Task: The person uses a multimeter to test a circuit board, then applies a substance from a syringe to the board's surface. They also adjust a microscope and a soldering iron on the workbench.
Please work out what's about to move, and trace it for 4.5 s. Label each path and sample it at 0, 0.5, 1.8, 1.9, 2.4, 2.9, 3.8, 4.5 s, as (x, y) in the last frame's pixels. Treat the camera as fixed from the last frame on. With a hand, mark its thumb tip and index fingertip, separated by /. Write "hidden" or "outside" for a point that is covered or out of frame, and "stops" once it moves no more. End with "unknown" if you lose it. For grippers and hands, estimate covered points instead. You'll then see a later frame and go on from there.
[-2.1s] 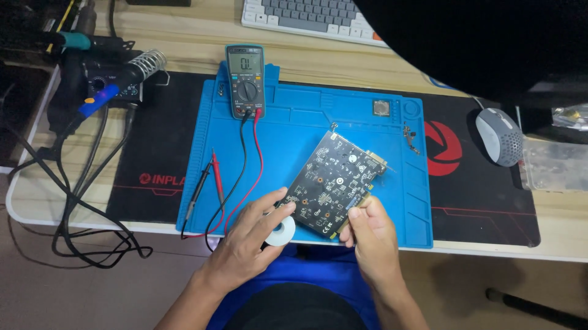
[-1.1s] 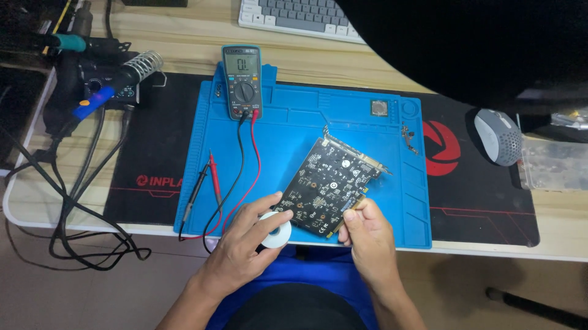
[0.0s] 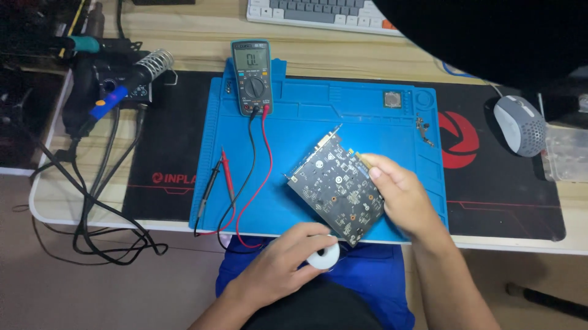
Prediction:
black graphics card circuit board: (337, 189) (338, 175) (340, 166) (343, 165) (358, 185) (348, 197) (347, 201) (346, 202)
small white spool: (322, 253) hidden (344, 204) stops
left hand: (326, 265)/(335, 243) (349, 233)/(336, 224) (301, 187)/(281, 185) (301, 183)/(283, 184) (308, 228)/(311, 173) (294, 212)/(303, 198) (297, 213)/(305, 209) (294, 210)/(304, 211)
right hand: (372, 169)/(357, 157) (366, 148)/(346, 140) (362, 163)/(340, 180) (366, 162)/(344, 181) (368, 170)/(347, 166) (377, 159)/(364, 147) (370, 164)/(360, 150) (369, 166)/(360, 153)

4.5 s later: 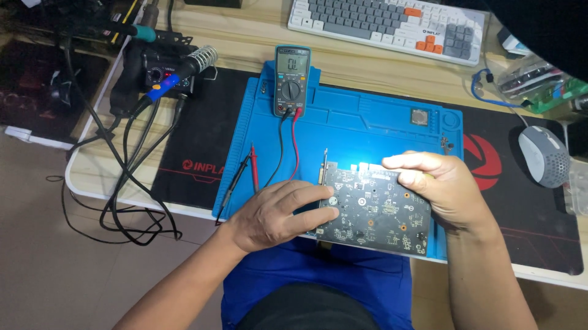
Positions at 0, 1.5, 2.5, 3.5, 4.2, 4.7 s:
black graphics card circuit board: (373, 208) (370, 209) (369, 188) (359, 181) (353, 189) (352, 192)
left hand: (321, 210)/(335, 210) (318, 216)/(335, 203) (332, 230)/(328, 186) (306, 196)/(323, 179) (318, 227)/(315, 143) (318, 227)/(322, 150)
right hand: (397, 176)/(388, 163) (394, 174)/(387, 160) (400, 149)/(365, 173) (376, 210)/(399, 177) (375, 217)/(399, 177) (380, 217)/(398, 181)

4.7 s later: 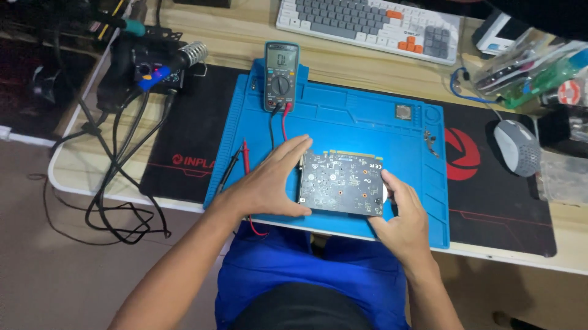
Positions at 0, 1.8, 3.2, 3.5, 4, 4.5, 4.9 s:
black graphics card circuit board: (341, 183) (336, 197) (340, 180) (340, 180) (340, 181) (336, 183) (335, 186)
left hand: (309, 218)/(311, 143) (303, 210)/(298, 152) (310, 209)/(310, 188) (311, 209)/(310, 182) (311, 208)/(314, 179) (304, 214)/(307, 184) (302, 206)/(304, 188)
right hand: (368, 208)/(385, 173) (367, 213)/(375, 186) (368, 208)/(382, 175) (368, 209)/(383, 176) (368, 209)/(383, 176) stops

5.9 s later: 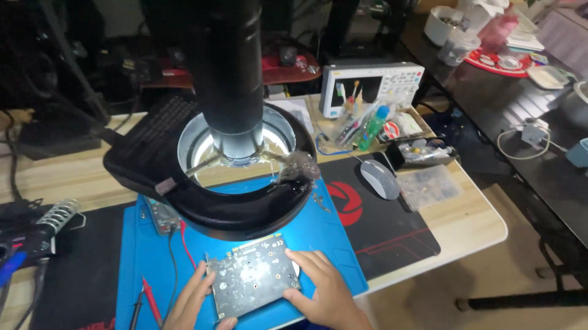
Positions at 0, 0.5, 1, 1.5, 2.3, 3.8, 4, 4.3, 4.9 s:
black graphics card circuit board: (254, 276) (242, 281) (240, 279) (242, 278) (242, 274) (246, 278) stops
left hand: (238, 320)/(215, 271) (234, 321)/(217, 275) (235, 323)/(219, 282) outside/(216, 285) (251, 320)/(240, 290) outside/(209, 328) outside/(213, 329) (210, 328)/outside (208, 319)/(213, 328)
right hand: (284, 290)/(287, 251) (289, 295)/(291, 251) (291, 291)/(292, 246) (285, 271)/(287, 232) (272, 258)/(278, 229) (373, 109)/(373, 108) (367, 105)/(373, 101) (368, 98)/(377, 91) (371, 91)/(375, 92)

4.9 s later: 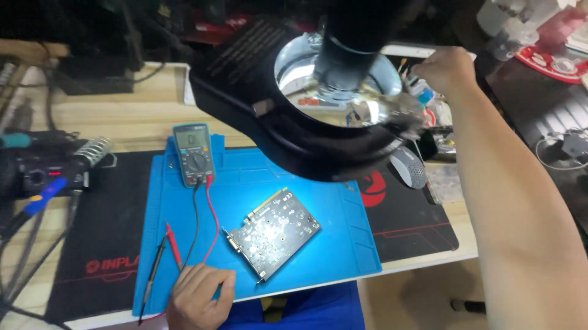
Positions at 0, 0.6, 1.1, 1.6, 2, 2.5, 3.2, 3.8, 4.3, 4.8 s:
black graphics card circuit board: (274, 235) (274, 235) (274, 235) (274, 235) (274, 235) (274, 235) (274, 235) (276, 237) (276, 241) (313, 240)
clear plastic syringe: hidden (432, 190) (307, 329) outside (285, 325) (287, 329) (311, 321) (312, 317) (342, 227) (392, 234)
left hand: (228, 272)/(232, 281) (215, 278)/(220, 286) outside/(311, 320) outside/(290, 325) outside/(294, 319) (278, 315)/(291, 322) (274, 290)/(258, 256) (269, 290)/(253, 240) (260, 284)/(247, 263) (280, 288)/(272, 261)
right hand: (419, 72)/(422, 74) (483, 170)/(480, 157) (314, 325)/(322, 315) outside outside outside outside/(320, 324) outside/(321, 321) (334, 260)/(352, 232) (379, 279)/(399, 242)

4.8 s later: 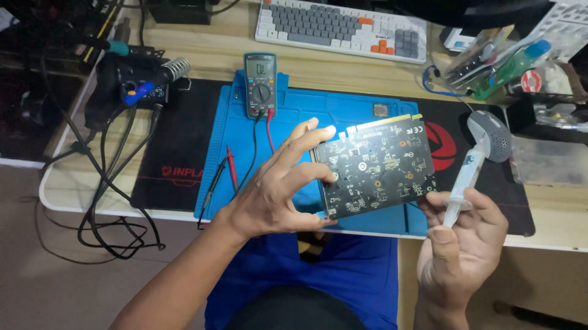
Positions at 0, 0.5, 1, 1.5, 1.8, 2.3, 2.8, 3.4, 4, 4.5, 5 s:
black graphics card circuit board: (377, 167) (363, 167) (348, 163) (341, 164) (340, 164) (339, 166) (339, 165) (326, 164) (332, 172) (330, 168) (330, 162)
clear plastic syringe: (465, 182) (448, 177) (426, 170) (411, 168) (408, 167) (406, 169) (410, 166) (401, 144) (389, 147) (381, 138) (377, 136)
left hand: (330, 213)/(329, 182) (324, 222)/(317, 177) (312, 217)/(315, 160) (314, 215)/(307, 190) (313, 214)/(311, 192) (313, 214)/(309, 192) (310, 214)/(307, 193) (311, 214)/(290, 177) (314, 214)/(305, 178) (317, 204)/(304, 171) (304, 172)/(300, 167)
right hand: (438, 226)/(470, 194) (430, 222)/(456, 187) (409, 211)/(432, 180) (397, 200)/(417, 171) (395, 199)/(414, 171) (393, 199)/(411, 172) (396, 204)/(417, 173) (397, 162)/(411, 142) (381, 163)/(389, 145) (381, 143)/(379, 132) (374, 142)/(377, 129)

